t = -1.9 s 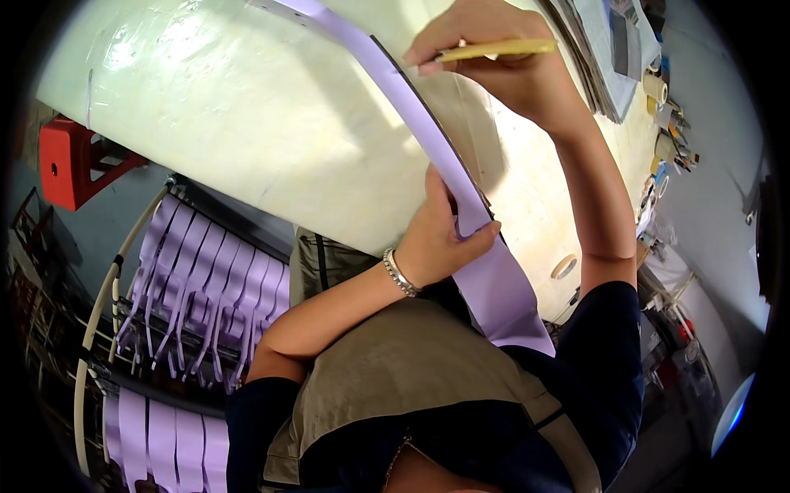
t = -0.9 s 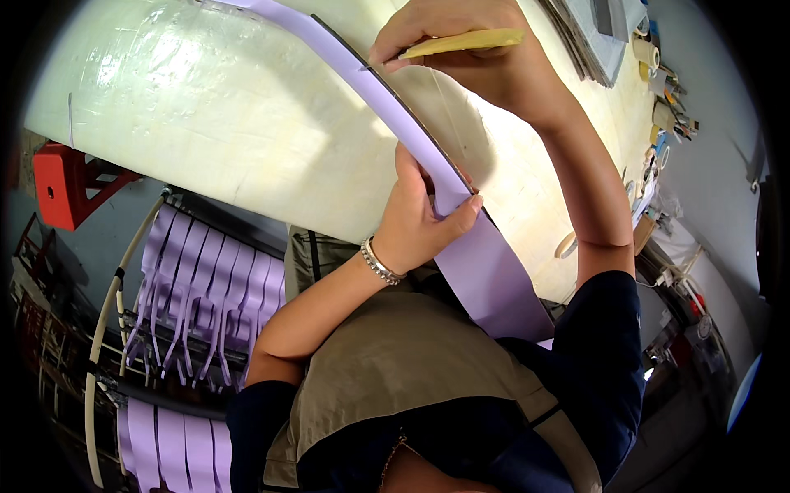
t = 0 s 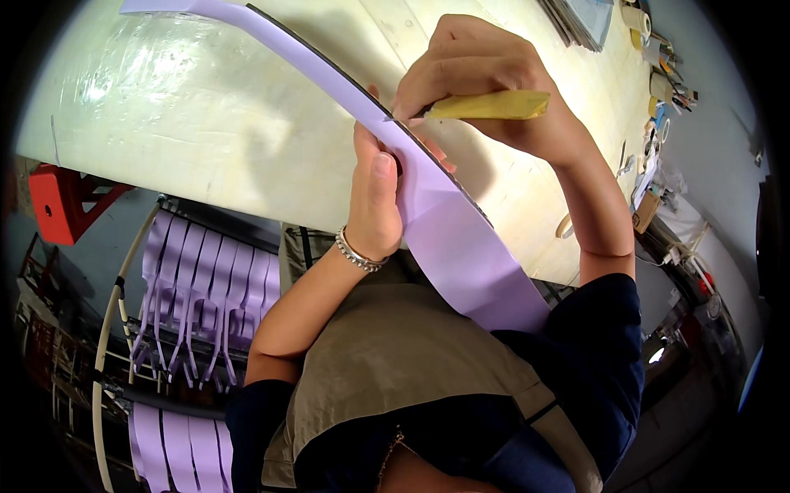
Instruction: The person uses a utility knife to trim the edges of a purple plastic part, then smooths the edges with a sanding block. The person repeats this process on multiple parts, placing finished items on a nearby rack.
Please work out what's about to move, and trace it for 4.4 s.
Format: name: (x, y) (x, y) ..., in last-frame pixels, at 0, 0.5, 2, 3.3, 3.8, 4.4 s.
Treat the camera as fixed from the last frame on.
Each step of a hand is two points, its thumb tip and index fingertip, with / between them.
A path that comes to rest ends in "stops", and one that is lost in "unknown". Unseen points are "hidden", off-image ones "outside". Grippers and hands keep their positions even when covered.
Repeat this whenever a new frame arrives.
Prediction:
purple ukulele: (432, 203) (434, 211) (431, 228) (426, 201) (433, 215) (436, 222)
yellow utility knife: (479, 107) (505, 161) (543, 83) stops
dark sanding block with blue edge: hidden hidden hidden outside (480, 50) (512, 136)
left hand: (383, 151)/(375, 94) (370, 143)/(361, 90) (421, 163)/(357, 90) (411, 150)/(348, 98) (428, 163)/(360, 87) (396, 135)/(359, 91)
right hand: (433, 115)/(416, 108) (471, 167)/(458, 154) (525, 103)/(537, 93) outside (507, 78)/(511, 67) (510, 166)/(503, 95)

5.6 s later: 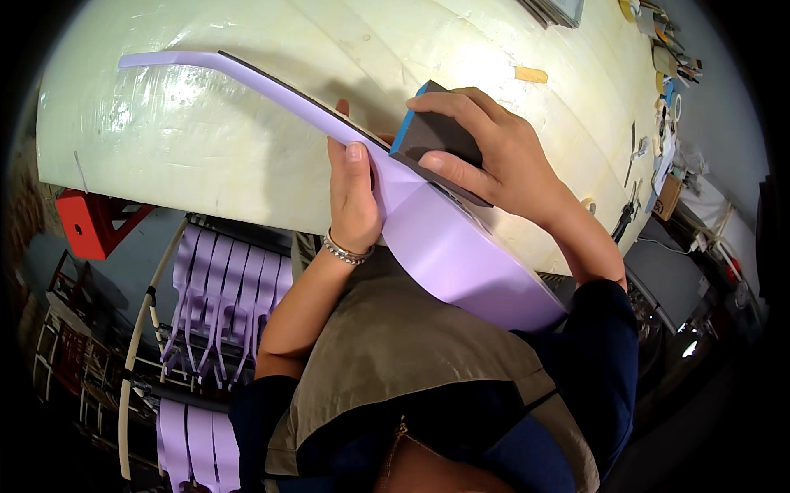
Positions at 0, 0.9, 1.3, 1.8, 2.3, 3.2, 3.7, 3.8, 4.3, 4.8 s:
purple ukulele: (420, 216) (427, 207) (428, 203) (432, 213) (481, 73) (150, 75) (172, 96) (172, 96) (166, 92) (163, 88)
yellow utility knife: (521, 74) (521, 74) (521, 74) (521, 74) (521, 74) (521, 74) (521, 74) (524, 75) (477, 126) (458, 125)
dark sanding block with blue edge: (438, 138) (280, 81) (248, 48) (278, 62) (611, 8) (465, 197) (519, 151) stops
left hand: (350, 140)/(340, 105) (365, 151)/(357, 106) (367, 147)/(352, 107) (370, 149)/(362, 109) unknown
right hand: (432, 160)/(426, 106) (269, 59)/(290, 23) (233, 35)/(266, 7) (265, 46)/(286, 22) outside (449, 186)/(453, 145) (508, 105)/(515, 88) (516, 81)/(522, 64) (461, 124)/(456, 102) (420, 171)/(404, 166)

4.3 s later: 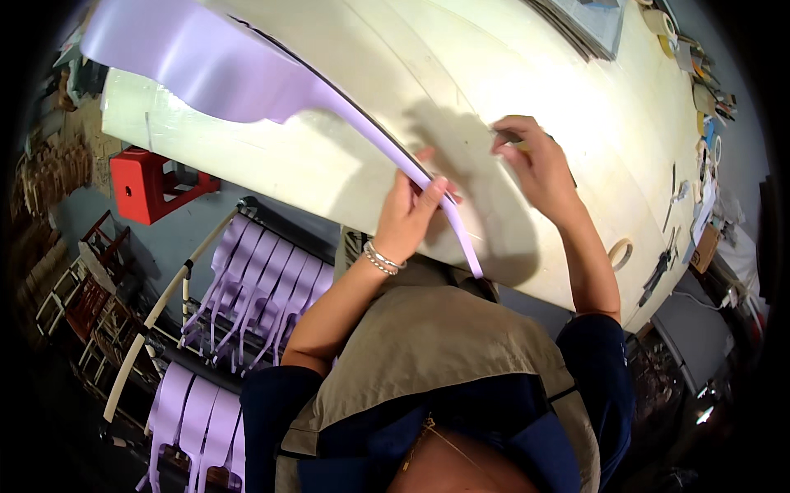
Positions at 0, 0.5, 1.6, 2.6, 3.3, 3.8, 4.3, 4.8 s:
purple ukulele: (247, 76) (245, 72) (249, 72) (249, 74) (253, 75) (251, 71) (256, 72) (270, 70)
yellow utility knife: (516, 143) (498, 139) (501, 142) (512, 141) (513, 145) (488, 160) (517, 80) (376, 21)
left hand: (438, 180)/(427, 153) (453, 196)/(398, 142) (454, 200)/(407, 145) (456, 197)/(405, 144) (456, 196)/(415, 146) (464, 194)/(413, 142) (455, 198)/(411, 136) (459, 203)/(424, 143)
right hand: (505, 145)/(501, 124) (465, 185)/(450, 177) (468, 185)/(455, 179) (477, 189)/(463, 180) (479, 191)/(463, 184) (488, 171)/(478, 162) (497, 59)/(456, 36) (348, 47)/(335, 40)

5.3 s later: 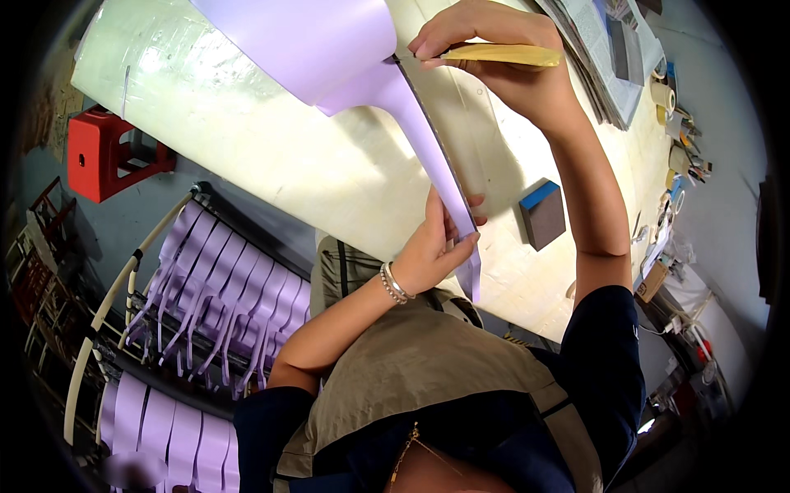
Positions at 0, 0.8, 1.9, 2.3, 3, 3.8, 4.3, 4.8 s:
purple ukulele: (331, 52) (326, 57) (313, 63) (304, 60) (312, 54) (320, 39) (288, 34) (304, 41)
yellow utility knife: (491, 54) (489, 67) (512, 174) (520, 216) (521, 245) (554, 103) stops
dark sanding block with blue edge: (542, 214) (542, 214) (542, 214) (542, 214) (542, 214) (535, 208) (503, 224) (493, 192)
left hand: (472, 240)/(448, 170) (472, 239)/(449, 172) (474, 237)/(449, 174) (474, 241)/(443, 171) (476, 239)/(447, 176) (398, 167)/(379, 145) outside outside
right hand: (435, 62)/(430, 50) (435, 78)/(436, 67) (482, 174)/(479, 169) (493, 217)/(489, 205) (496, 242)/(493, 235) (511, 222)/(547, 185) (480, 243)/(499, 199) (464, 210)/(484, 167)

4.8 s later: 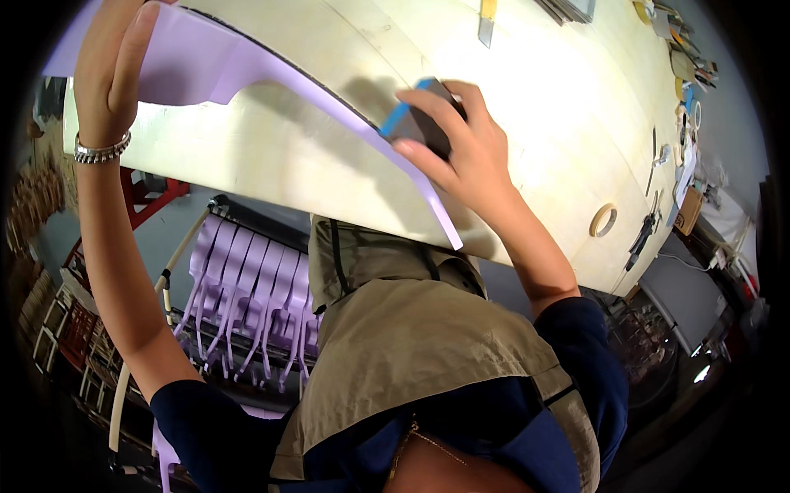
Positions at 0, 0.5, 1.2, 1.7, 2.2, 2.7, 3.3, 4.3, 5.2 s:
purple ukulele: (197, 59) (197, 65) (210, 58) (217, 65) (211, 64) (201, 65) outside (127, 386) (135, 423)
dark sanding block with blue edge: (422, 121) (337, 68) (284, 42) (292, 50) (442, 162) (421, 133) (514, 154) stops
left hand: (142, 14)/outside (151, 11)/outside (149, 9)/outside (155, 20)/outside (143, 16)/outside (137, 20)/outside (329, 204)/(322, 178) outside/(116, 480) (137, 492)/outside
right hand: (398, 149)/(408, 99) (320, 85)/(338, 36) (266, 39)/outside (267, 44)/(293, 8) (431, 169)/(431, 130) (406, 141)/(404, 102) (387, 153)/(371, 95) (165, 212)/(173, 221) (167, 166)/(174, 169)

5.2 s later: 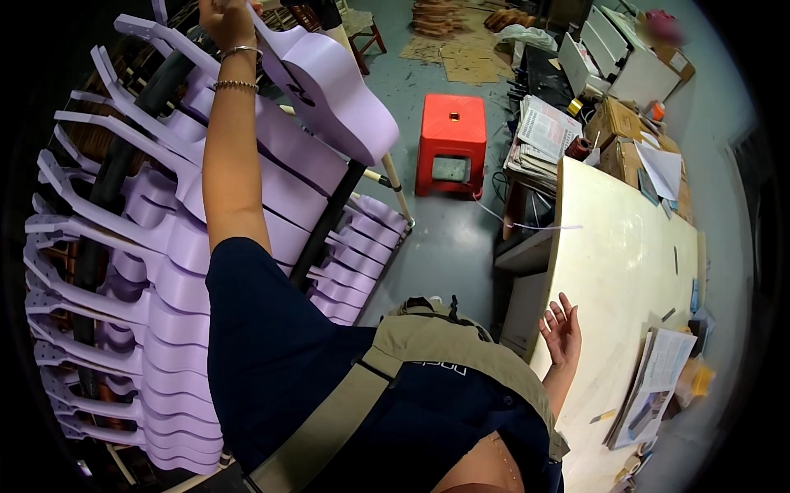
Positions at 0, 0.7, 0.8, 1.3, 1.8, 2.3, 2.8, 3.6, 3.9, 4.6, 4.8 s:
purple ukulele: (323, 86) (306, 95) (309, 92) (305, 98) stops
purple ukulele: (290, 142) (290, 142) (290, 142) (290, 142) (276, 130) (520, 281) (548, 336) (562, 335) (556, 353) (563, 353) (566, 349)
left hand: outside (241, 13)/(203, 12) (245, 7)/(201, 8) (222, 38)/(184, 62) (242, 51)/(212, 68) (456, 157)/(457, 133) (602, 285)/(606, 283) (623, 293)/(621, 291) (632, 334)/(632, 324) (639, 331)/(639, 318) (641, 328)/(641, 316)
right hand: (577, 306)/(561, 295) (577, 305)/(563, 293) (576, 304)/(562, 292) (572, 311)/(559, 299) (559, 322)/(546, 308) (559, 363)/(533, 341) (569, 424)/(566, 396) (563, 454)/(564, 419) (551, 457)/(554, 422) (561, 459)/(562, 425) (561, 459)/(562, 426)

